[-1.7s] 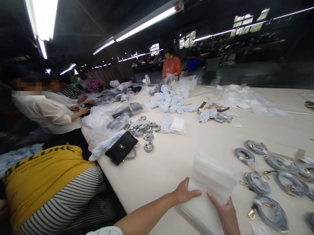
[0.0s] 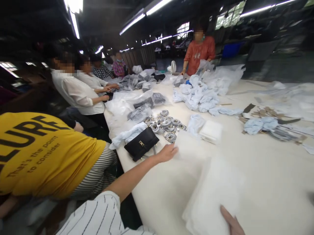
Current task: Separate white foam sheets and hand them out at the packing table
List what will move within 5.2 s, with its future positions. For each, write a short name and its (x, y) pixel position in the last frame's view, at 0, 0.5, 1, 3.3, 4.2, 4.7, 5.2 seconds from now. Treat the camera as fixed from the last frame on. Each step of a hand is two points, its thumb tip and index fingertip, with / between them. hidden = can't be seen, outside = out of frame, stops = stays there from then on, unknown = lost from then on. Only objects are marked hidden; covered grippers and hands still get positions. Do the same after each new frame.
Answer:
stack of long white foam sheets: hidden outside (161, 186) hidden hidden (155, 189) (156, 198)

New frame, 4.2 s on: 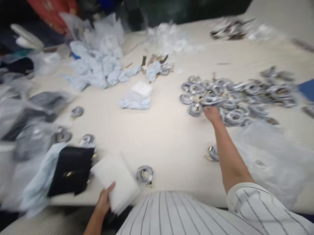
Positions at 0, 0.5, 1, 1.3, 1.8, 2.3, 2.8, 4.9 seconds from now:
stack of long white foam sheets: hidden (120, 183) (120, 188) (138, 180) (148, 166) (164, 144) stops
black handbag with gold clasp: (71, 171) (71, 171) (71, 171) (71, 171) (71, 171) (71, 171) (71, 171) (66, 179)
black handbag with brown tag: hidden (113, 135) (113, 135) (113, 135) (113, 135) (113, 135) (113, 135) (104, 138)
right hand: (204, 107)/(203, 110) (143, 175)/(136, 170) (201, 126)/(209, 111) (140, 200)/(139, 171) (146, 175)/(146, 162) (161, 142)/(171, 132) (143, 93)/(148, 88) (114, 137)/(120, 136)

